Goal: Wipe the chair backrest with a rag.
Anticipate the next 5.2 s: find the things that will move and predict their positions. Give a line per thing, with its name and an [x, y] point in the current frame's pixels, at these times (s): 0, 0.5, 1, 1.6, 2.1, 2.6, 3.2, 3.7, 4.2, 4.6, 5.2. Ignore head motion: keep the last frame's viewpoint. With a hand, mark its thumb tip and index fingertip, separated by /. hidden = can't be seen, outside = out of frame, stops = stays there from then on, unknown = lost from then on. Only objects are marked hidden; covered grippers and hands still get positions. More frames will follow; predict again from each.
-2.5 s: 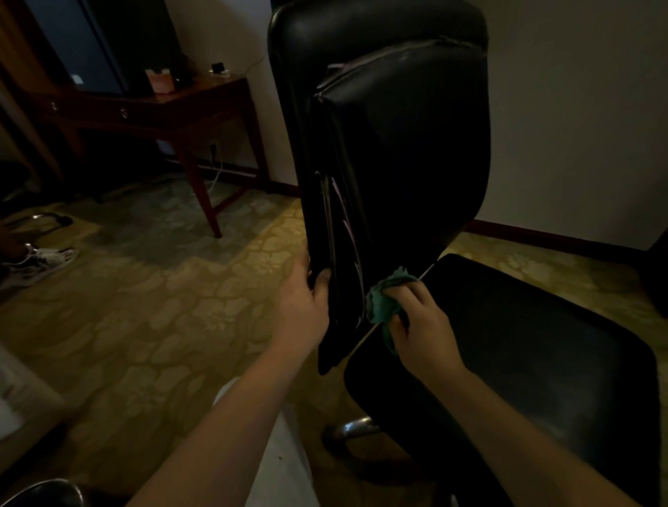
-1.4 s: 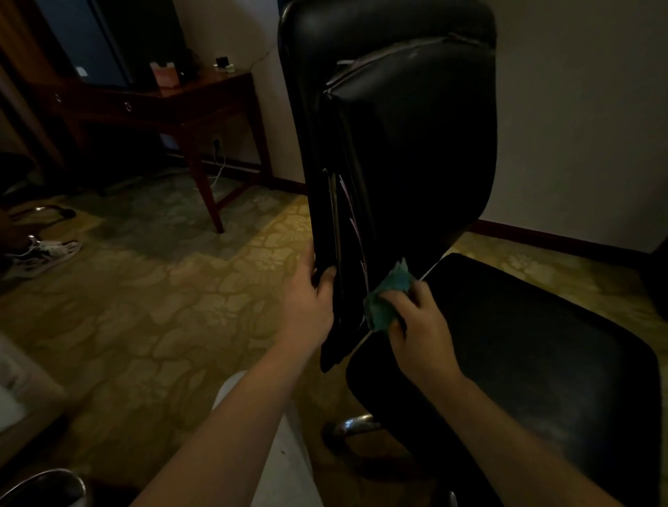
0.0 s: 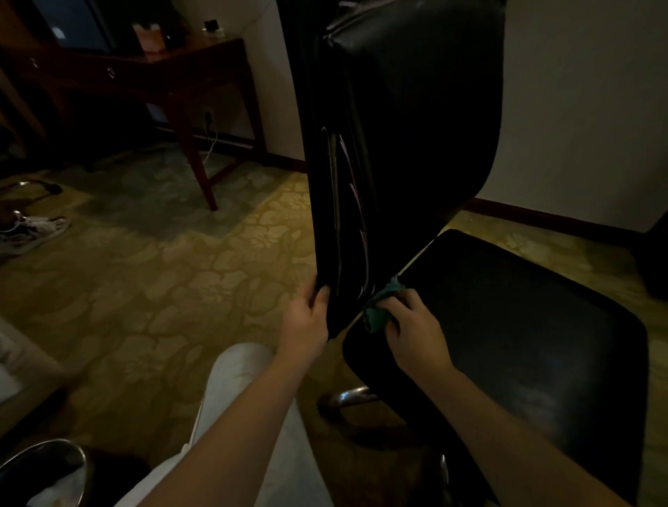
green rag: [382, 305] [381, 295] [390, 290] [378, 304] [378, 296] [374, 308] [411, 273] [399, 145] [366, 164] [363, 148] [376, 200]
black leather office chair: [436, 230] [434, 229] [434, 230] [433, 231] [433, 231] [433, 233] [439, 217] [433, 211] [431, 209] stops
left hand: [325, 287]/[327, 271] [320, 285]/[324, 269] [321, 285]/[325, 269] [322, 286]/[324, 271] [321, 287]/[322, 270] [322, 289]/[324, 272] [326, 275]/[329, 296] [314, 141]/[328, 170] [313, 142]/[319, 156] [313, 140]/[321, 146] [311, 141]/[321, 141]
right hand: [386, 319]/[377, 300] [383, 312]/[376, 293] [396, 302]/[395, 280] [376, 311]/[379, 289] [379, 304]/[385, 283] [371, 320]/[374, 303] [413, 273]/[416, 252] [404, 153]/[405, 117] [373, 214]/[361, 172] [377, 200]/[360, 154] [394, 246]/[373, 205]

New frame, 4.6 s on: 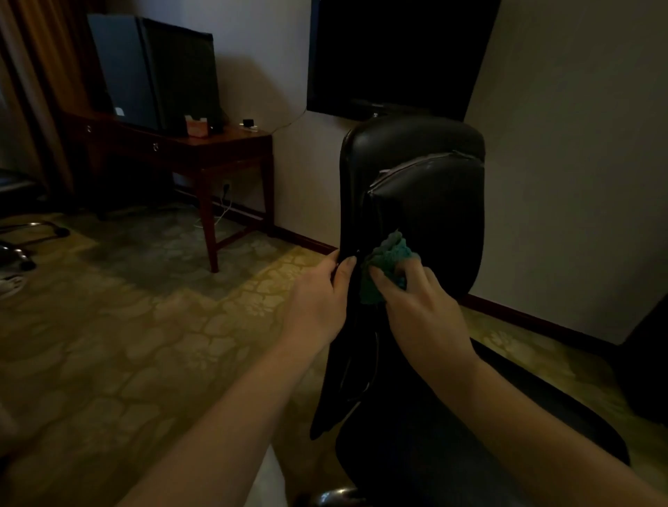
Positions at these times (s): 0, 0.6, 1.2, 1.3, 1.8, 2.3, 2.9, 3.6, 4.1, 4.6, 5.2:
green rag: [385, 264] [390, 304] [392, 314] [389, 304] [396, 329] [400, 353] [400, 345] [397, 340] [401, 349] [396, 385] [393, 393]
black leather office chair: [436, 319] [435, 319] [435, 323] [434, 326] [435, 340] [439, 347] [437, 342] [433, 336] [436, 341] stops
left hand: [347, 254]/[349, 255] [346, 255]/[351, 252] [348, 269]/[350, 258] [349, 275]/[356, 270] [349, 299]/[355, 310] [353, 313]/[356, 303] [350, 337]/[347, 314] [347, 337]/[346, 313] [350, 339]/[348, 312] [348, 339]/[347, 314] [346, 354]/[350, 340]
right hand: [392, 306]/[382, 269] [402, 345]/[388, 309] [403, 348]/[391, 316] [400, 332]/[388, 302] [406, 355]/[390, 326] [414, 382]/[398, 354] [407, 368]/[395, 341] [405, 360]/[394, 333] [410, 371]/[397, 343] [403, 405]/[390, 379] [401, 418]/[390, 388]

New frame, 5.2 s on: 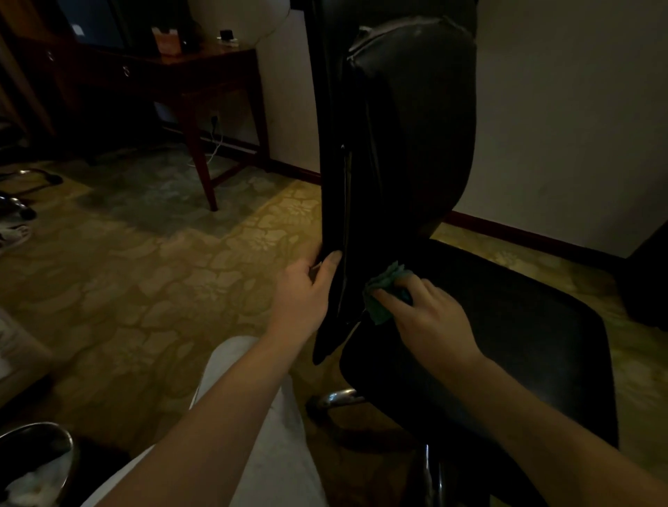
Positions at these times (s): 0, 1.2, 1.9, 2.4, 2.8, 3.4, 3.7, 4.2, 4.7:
green rag: [384, 291] [382, 290] [386, 301] [377, 292] [371, 316] [365, 327] [375, 305] [367, 331] [361, 324]
left hand: [333, 252]/[338, 241] [333, 273]/[333, 254] [332, 276]/[331, 257] [332, 274]/[332, 256] [331, 277]/[332, 258] [332, 278]/[328, 258] [331, 289]/[330, 269] [326, 302]/[325, 282] [325, 312]/[325, 295]
right hand: [393, 314]/[381, 286] [391, 304]/[381, 278] [398, 318]/[386, 290] [381, 318]/[375, 288] [375, 336]/[367, 318] [369, 345]/[361, 328] [376, 327]/[371, 306] [370, 346]/[366, 324] [363, 343]/[360, 324]

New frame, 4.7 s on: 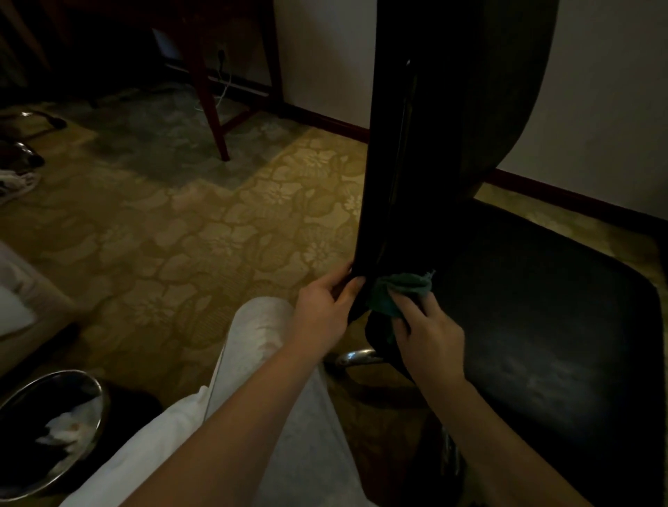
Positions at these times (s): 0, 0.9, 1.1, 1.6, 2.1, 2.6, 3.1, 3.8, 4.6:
green rag: [398, 291] [394, 312] [406, 302] [489, 223] [513, 153] [520, 178] [499, 71] [438, 121] [434, 96]
black leather office chair: [472, 197] [482, 192] [488, 191] [523, 167] [526, 164] [525, 165] [527, 158] [515, 156] [522, 159]
left hand: [358, 277]/[358, 258] [359, 281]/[359, 261] [367, 274]/[364, 257] [390, 124]/[408, 113] [394, 100]/[408, 85] [395, 102]/[404, 91] [392, 107]/[413, 93] [386, 105]/[398, 85] [375, 101]/[412, 93]
right hand: [399, 311]/[396, 290] [395, 326]/[388, 303] [413, 322]/[407, 292] [521, 216]/[522, 187] [550, 126]/[510, 124] [532, 172]/[508, 161] [467, 108]/[457, 90] [425, 178]/[429, 115] [420, 162]/[422, 93]

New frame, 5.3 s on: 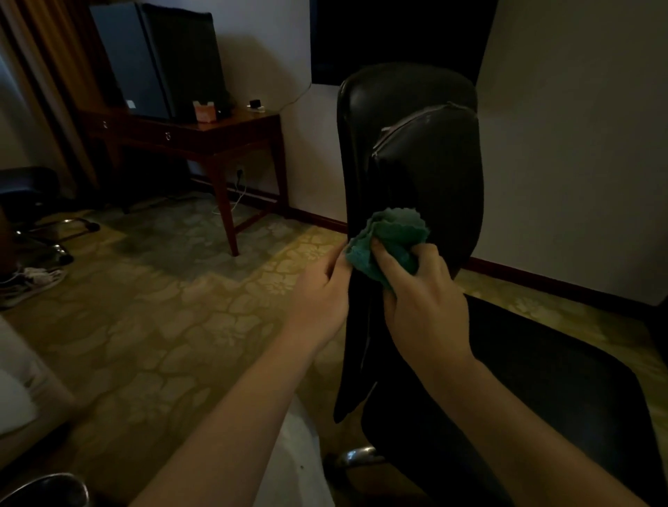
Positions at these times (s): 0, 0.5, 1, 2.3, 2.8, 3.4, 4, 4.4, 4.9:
green rag: [386, 243] [392, 239] [394, 221] [387, 236] [396, 229] [396, 239] [396, 252] [393, 288] [392, 258]
right hand: [384, 283]/[382, 246] [396, 283]/[385, 240] [396, 263]/[391, 223] [386, 272]/[384, 242] [397, 262]/[392, 232] [396, 269]/[392, 239] [392, 285]/[392, 255] [380, 331]/[379, 296] [380, 298]/[383, 264]

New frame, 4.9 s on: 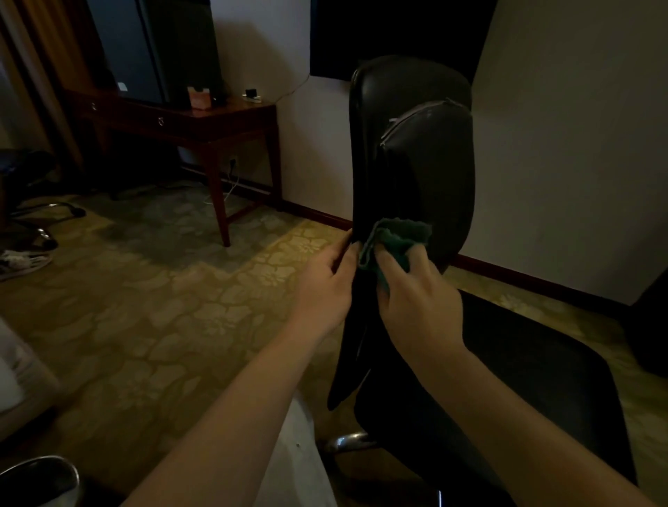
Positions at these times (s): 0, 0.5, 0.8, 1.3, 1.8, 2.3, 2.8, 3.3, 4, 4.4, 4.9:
green rag: [394, 244] [401, 237] [391, 293] [388, 274] [386, 283] [389, 278] [396, 270] [401, 276] [392, 294] [394, 328] [388, 331]
left hand: [356, 241]/[364, 227] [356, 261]/[363, 253] [354, 260]/[368, 260] [352, 261]/[359, 248] [352, 279]/[355, 263] [352, 283]/[355, 264] [353, 285]/[355, 265] [355, 285]/[359, 266] [356, 288]/[355, 267] [356, 300]/[362, 284] [355, 300]/[360, 284]
right hand: [380, 282]/[385, 250] [386, 273]/[393, 238] [375, 329]/[376, 304] [373, 309]/[380, 282] [373, 316]/[378, 291] [377, 313]/[384, 287] [385, 305]/[391, 271] [386, 301]/[393, 260] [379, 321]/[383, 289] [383, 354]/[387, 318] [377, 353]/[381, 320]

